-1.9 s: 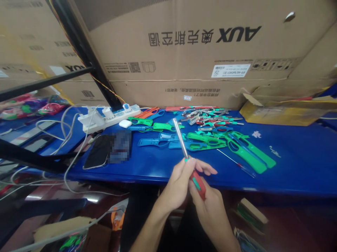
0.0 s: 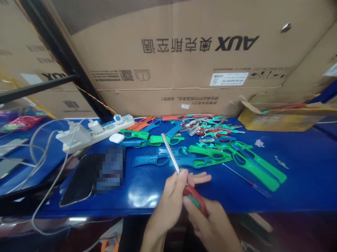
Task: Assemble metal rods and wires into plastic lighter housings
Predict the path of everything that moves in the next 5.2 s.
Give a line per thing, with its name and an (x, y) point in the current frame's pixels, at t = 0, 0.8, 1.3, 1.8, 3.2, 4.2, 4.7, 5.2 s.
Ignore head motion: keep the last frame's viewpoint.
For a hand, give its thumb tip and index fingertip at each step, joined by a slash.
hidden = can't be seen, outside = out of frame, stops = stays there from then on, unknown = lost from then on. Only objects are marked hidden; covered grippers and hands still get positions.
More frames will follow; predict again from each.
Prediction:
red lighter with metal nozzle: (184, 183) (188, 189) (195, 204) (173, 178) (168, 173) (168, 175) (150, 163) (154, 162)
left hand: (188, 168)/(198, 188) (182, 171)/(202, 180) (197, 190)/(214, 204) (180, 167)/(190, 174) (177, 159)/(181, 165) (174, 161)/(179, 165) (160, 156)/(157, 153) (166, 159)/(160, 154)
right hand: (182, 199)/(189, 220) (187, 209)/(183, 202) (198, 227)/outside (186, 171)/(167, 188) (277, 159)/(275, 160) unknown

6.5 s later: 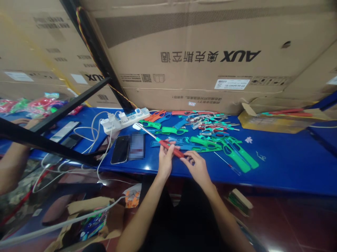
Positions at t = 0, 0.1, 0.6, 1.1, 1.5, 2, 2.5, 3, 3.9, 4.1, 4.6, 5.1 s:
red lighter with metal nozzle: (164, 144) (164, 144) (174, 150) (192, 158) (192, 159) (183, 163) (174, 167) stops
thin screwdriver with clear red handle: (230, 165) (230, 165) (230, 165) (230, 165) (231, 165) (237, 150) (221, 153) (214, 153) (206, 154) (204, 154) (203, 151) (205, 150)
left hand: (173, 144)/(169, 140) (173, 144)/(169, 141) (170, 145)/(168, 142) (168, 160)/(163, 149) (206, 168)/(209, 160) (202, 164)/(206, 158) (192, 167)/(196, 161) stops
right hand: (182, 157)/(182, 157) (181, 158)/(182, 156) (193, 163)/(193, 160) (216, 170)/(215, 163) (229, 169)/(228, 164) (240, 150)/(237, 152) (211, 154)/(223, 143) (206, 156)/(214, 145) (200, 157)/(198, 149) (204, 155)/(199, 147) (203, 157)/(201, 144) (207, 155)/(203, 146)

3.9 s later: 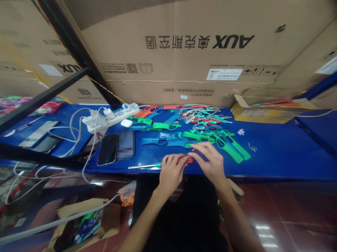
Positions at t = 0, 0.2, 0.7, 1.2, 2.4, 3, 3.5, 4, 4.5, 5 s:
left hand: (185, 163)/(189, 157) (186, 164)/(189, 156) (186, 163)/(189, 157) (185, 163)/(189, 157) (156, 151)/(165, 150) (158, 151)/(165, 156) (184, 165)/(182, 158) stops
right hand: (192, 153)/(189, 145) (197, 151)/(191, 143) (196, 153)/(193, 140) (199, 150)/(195, 142) (198, 153)/(192, 142) (198, 156)/(191, 148) (197, 151)/(190, 142) (196, 151)/(191, 142) (198, 151)/(192, 142) (200, 151)/(192, 144)

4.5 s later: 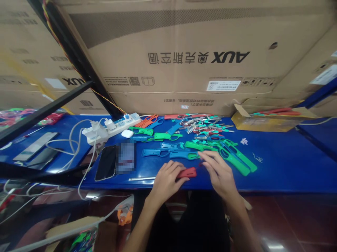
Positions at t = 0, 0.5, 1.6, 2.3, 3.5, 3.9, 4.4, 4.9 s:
red lighter with metal nozzle: (170, 176) (170, 176) (169, 176) (170, 176) (194, 153) (188, 155) (188, 151) (189, 151)
thin screwdriver with clear red handle: (201, 163) (202, 164) (201, 168) (207, 167) (222, 169) stops
left hand: (188, 178)/(186, 171) (189, 179)/(186, 171) (189, 179)/(186, 171) (189, 179)/(186, 172) (175, 164)/(179, 160) (179, 167)/(182, 168) stops
right hand: (203, 164)/(197, 155) (206, 164)/(197, 156) (201, 167)/(193, 160) (197, 165)/(199, 162) (194, 158)/(195, 163) (194, 161)/(195, 161) (193, 158)/(195, 158) (195, 158)/(195, 157)

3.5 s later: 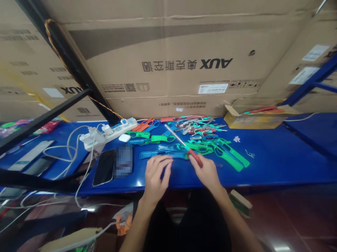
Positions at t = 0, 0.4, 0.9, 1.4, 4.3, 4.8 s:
left hand: (171, 163)/(175, 159) (176, 166)/(179, 168) (176, 166)/(178, 168) (176, 166)/(178, 168) (155, 140)/(155, 137) (173, 129)/(170, 124)

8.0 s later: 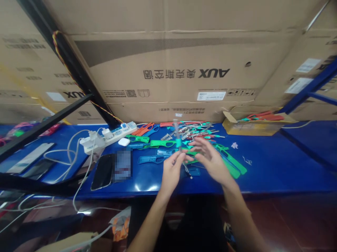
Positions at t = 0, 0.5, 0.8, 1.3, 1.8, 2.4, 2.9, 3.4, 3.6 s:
blue lighter housing half: (192, 172) (192, 172) (192, 172) (192, 172) (192, 172) (192, 172) (192, 172) (173, 175) (172, 171)
metal rod with teal collar and wires: (179, 145) (158, 165) (156, 176) (160, 173) (161, 172) (162, 172) (161, 178) (160, 173) (160, 173)
left hand: (185, 153)/(192, 152) (172, 164)/(178, 158) (171, 173)/(174, 161) (169, 175)/(170, 167) (169, 173)/(172, 168) (164, 174)/(171, 167) (167, 179)/(171, 175) (164, 171)/(165, 169) (165, 172)/(167, 170)
right hand: (194, 154)/(193, 140) (174, 167)/(173, 166) (173, 172)/(172, 169) (174, 169)/(175, 172) (172, 167)/(175, 174) (184, 175)/(185, 172) (185, 180)/(185, 180) (181, 178)/(179, 170) (180, 174)/(179, 170)

